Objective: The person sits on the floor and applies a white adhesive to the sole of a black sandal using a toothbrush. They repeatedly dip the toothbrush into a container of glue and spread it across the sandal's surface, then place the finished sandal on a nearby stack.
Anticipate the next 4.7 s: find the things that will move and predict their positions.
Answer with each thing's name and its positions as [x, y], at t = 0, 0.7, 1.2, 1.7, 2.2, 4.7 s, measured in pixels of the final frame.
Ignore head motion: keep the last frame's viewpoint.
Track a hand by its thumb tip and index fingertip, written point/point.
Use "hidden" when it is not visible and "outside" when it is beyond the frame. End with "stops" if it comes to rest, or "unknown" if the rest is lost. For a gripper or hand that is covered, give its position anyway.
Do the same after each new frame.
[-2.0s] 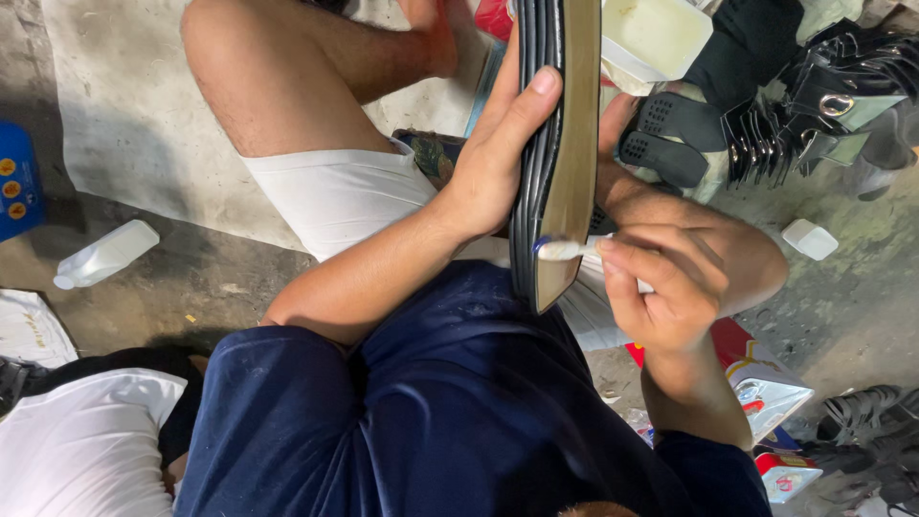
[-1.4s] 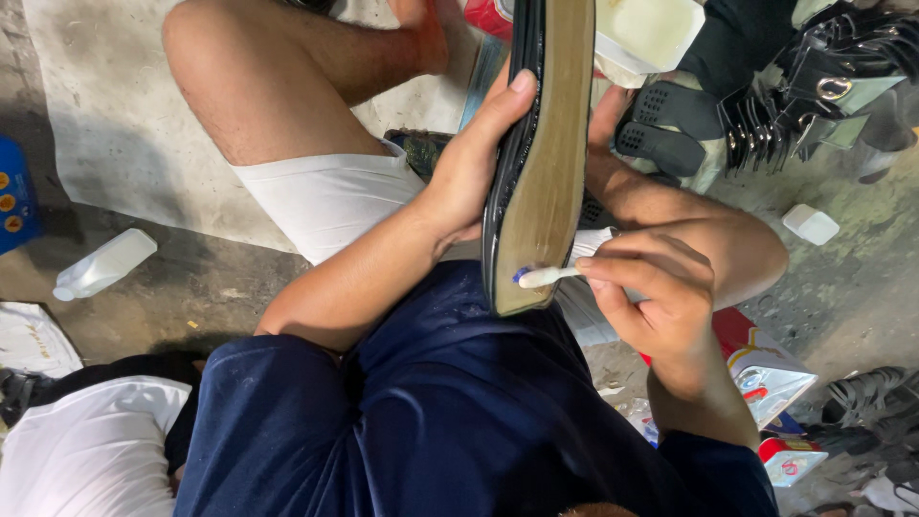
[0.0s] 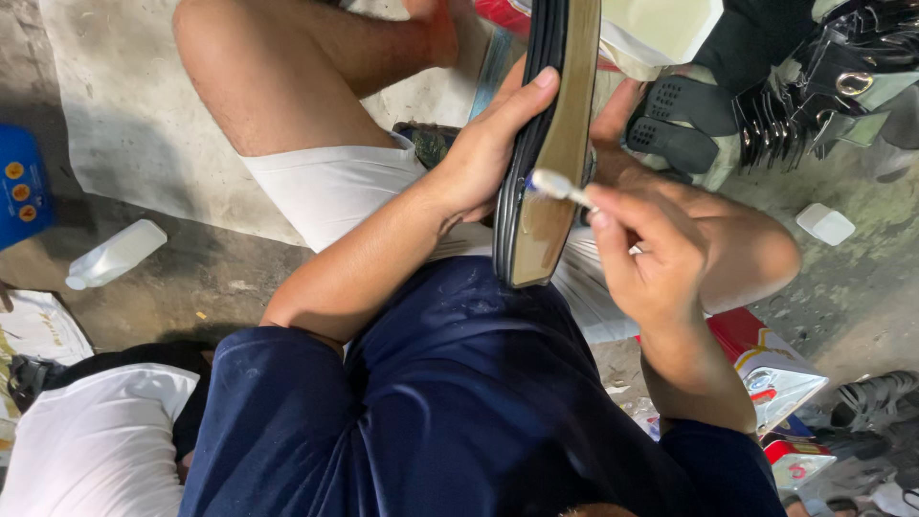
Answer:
white and blue toothbrush: [580, 197] [559, 234] [563, 240] [556, 244] [590, 259] hidden
stack of black-edged tan soles: [543, 126] [528, 132] [538, 164] [540, 180] [541, 187] [534, 104]
black-edged tan sandal sole: [564, 129] [550, 135] [564, 160] [561, 173] [553, 168] outside
left hand: [546, 73]/[592, 50] [530, 53]/[589, 78] [555, 85]/[597, 120] [557, 91]/[597, 133] [553, 88]/[603, 133] [500, 45]/[557, 96]
right hand: [601, 208]/[600, 188] [581, 230]/[580, 220] [592, 235]/[584, 225] [586, 230]/[576, 228] [614, 256]/[609, 237] outside

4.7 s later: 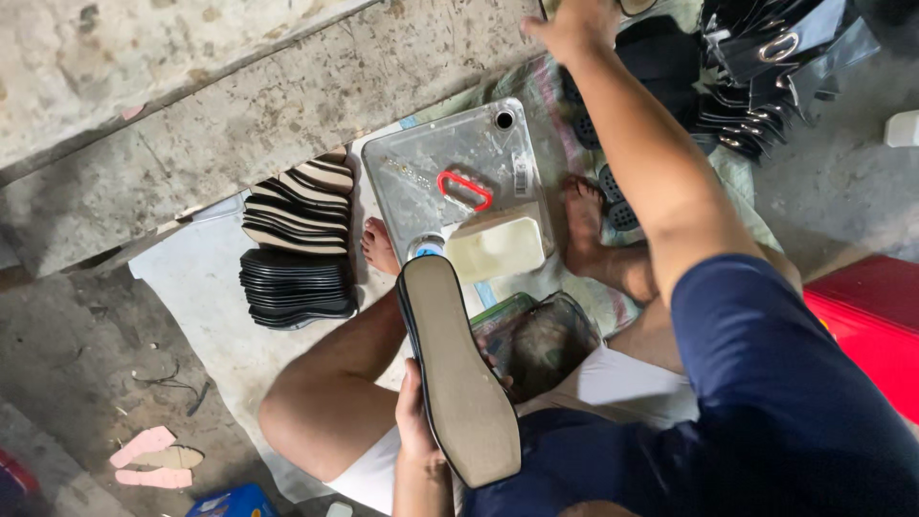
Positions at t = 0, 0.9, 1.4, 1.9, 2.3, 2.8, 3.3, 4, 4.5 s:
white and blue toothbrush: hidden [583, 260] [564, 353] [560, 388] [551, 431] [550, 467] [645, 348] [587, 338] [542, 441]
stack of black-edged tan soles: [454, 371] [462, 390] [524, 436] [517, 444] [490, 433] [479, 408] [500, 455] [411, 385] [482, 451]
black-edged tan sandal sole: [636, 6] hidden hidden hidden hidden hidden hidden [576, 58] [576, 58]
black-edged tan sandal sole: [459, 371] [468, 388] [536, 433] [530, 440] [505, 430] [492, 403] [512, 461] [422, 376] [508, 448]
left hand: [403, 365]/[470, 341] [417, 383]/[473, 363] [500, 456]/[513, 373] [494, 461]/[494, 373] [465, 445]/[460, 371] [438, 397]/[468, 354] [461, 438]/[538, 414] [473, 404]/[445, 392] [535, 464]/[491, 444]
right hand: [523, 26]/outside [610, 270]/[596, 253] [580, 364]/[570, 348] [578, 391]/[572, 386] [567, 428]/[559, 426] [563, 458]/[556, 459] [612, 390]/[600, 324] [573, 367]/[599, 332] [556, 444]/[553, 439]

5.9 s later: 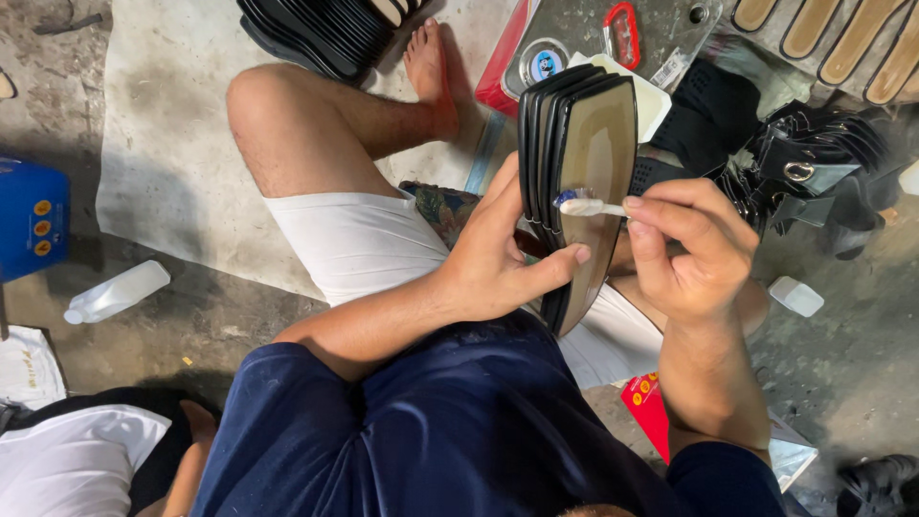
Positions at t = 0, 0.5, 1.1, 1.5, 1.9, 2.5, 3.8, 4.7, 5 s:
white and blue toothbrush: [615, 210] [687, 133] [685, 191] [638, 192] [621, 216] [588, 257] [553, 266] [561, 309] [617, 187]
stack of black-edged tan soles: [572, 194] [495, 198] [522, 202] [565, 221] [560, 219] [551, 194] [557, 203] [542, 197] [550, 201]
black-edged tan sandal sole: [596, 194] [501, 199] [536, 204] [584, 226] [580, 226] [571, 194] [572, 204] [551, 199] [562, 205]
left hand: [581, 254]/[570, 175] [463, 156]/[522, 171] [495, 174]/[554, 202] [554, 225]/[584, 193] [547, 213]/[583, 192] [532, 171]/[561, 149] [553, 147]/[599, 190] [524, 129]/[590, 164] [522, 168]/[583, 202]
right hand: [633, 208]/[639, 201] [690, 141]/[697, 128] [699, 203]/[699, 189] [653, 206]/[659, 195] [633, 221]/[642, 211] [598, 256]/[606, 250] [577, 263]/[574, 253] [589, 303]/[590, 298] [635, 197]/[636, 188]

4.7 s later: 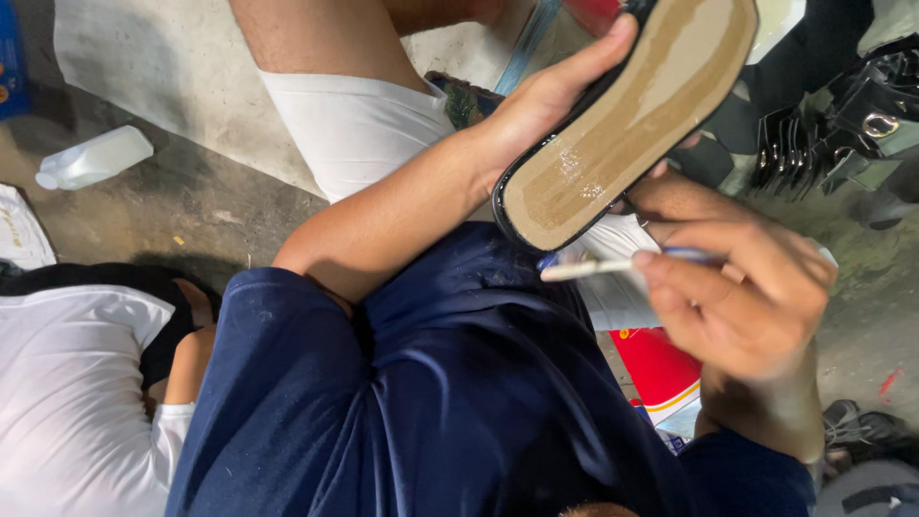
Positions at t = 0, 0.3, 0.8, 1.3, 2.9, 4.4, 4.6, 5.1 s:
white and blue toothbrush: [615, 266] [730, 121] [811, 85] [764, 148] hidden [795, 117] [772, 135] [776, 133]
stack of black-edged tan soles: [620, 118] [628, 124] [629, 143] [639, 10] outside [686, 166] [679, 157] [695, 150]
black-edged tan sandal sole: [632, 122] [641, 133] [652, 151] [695, 20] hidden hidden hidden hidden
left hand: [627, 12]/[697, 82] [607, 72]/[666, 132] [608, 98]/[652, 155] [640, 107]/[649, 35] outside/[651, 1] [680, 153]/[693, 173] [674, 136]/[691, 169] [691, 112]/[707, 175]
right hand: [651, 264]/[656, 259] [749, 139]/[758, 127] [806, 122]/[817, 115] [635, 206]/[727, 149] unknown

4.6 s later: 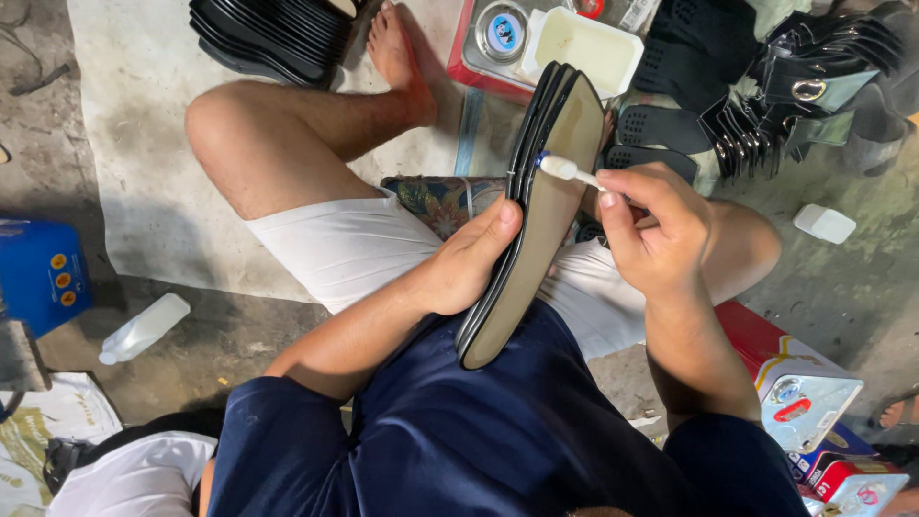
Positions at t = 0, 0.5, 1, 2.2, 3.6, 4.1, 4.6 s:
white and blue toothbrush: [590, 178] [590, 177] [600, 170] [545, 269] [614, 189] [587, 188] [582, 190]
stack of black-edged tan soles: [531, 215] [535, 209] [537, 210] [494, 158] [530, 167] [537, 175] [539, 179]
left hand: [509, 206]/[554, 218] [509, 189]/[562, 220] [507, 188]/[571, 227] [442, 108]/[514, 126] [539, 209]/[523, 155] [553, 233]/[538, 171] [547, 247]/[533, 171]
right hand: [606, 186]/[609, 175] [612, 183]/[614, 174] [622, 182]/[619, 169] [564, 261]/[564, 259] [618, 200]/[637, 182] [590, 195]/[600, 179] [599, 189]/[606, 178]

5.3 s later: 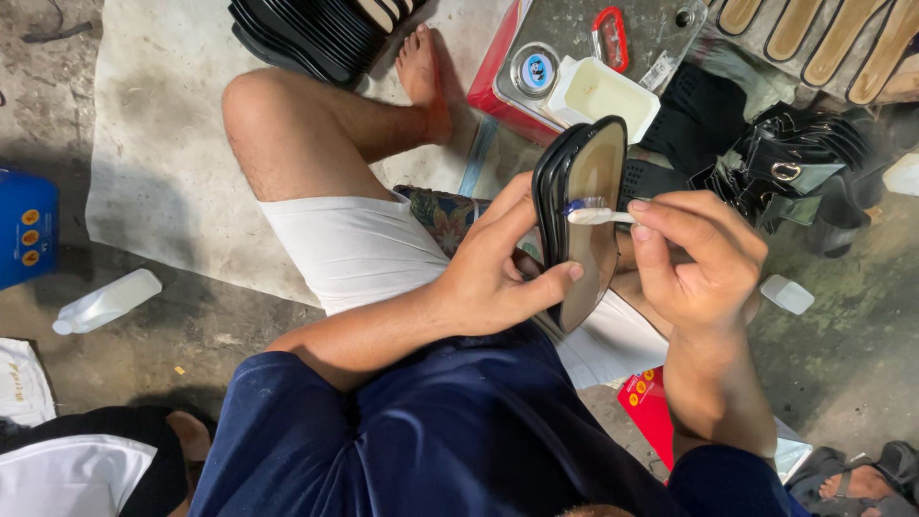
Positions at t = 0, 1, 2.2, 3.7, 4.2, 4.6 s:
white and blue toothbrush: [620, 217] [659, 178] [584, 235] [654, 134] [589, 210] [573, 232]
stack of black-edged tan soles: [580, 223] [511, 213] [553, 192] [505, 177] [559, 180] [549, 182]
left hand: [567, 273]/[574, 195] [489, 166]/[542, 184] [533, 168]/[558, 126] [469, 151]/[528, 176] [532, 192]/[567, 150] [523, 178]/[559, 150]
right hand: [639, 215]/[644, 204] [667, 187]/[666, 178] [593, 236]/[598, 229] [668, 155]/[663, 148] [601, 225]/[603, 213] [583, 237]/[586, 229]

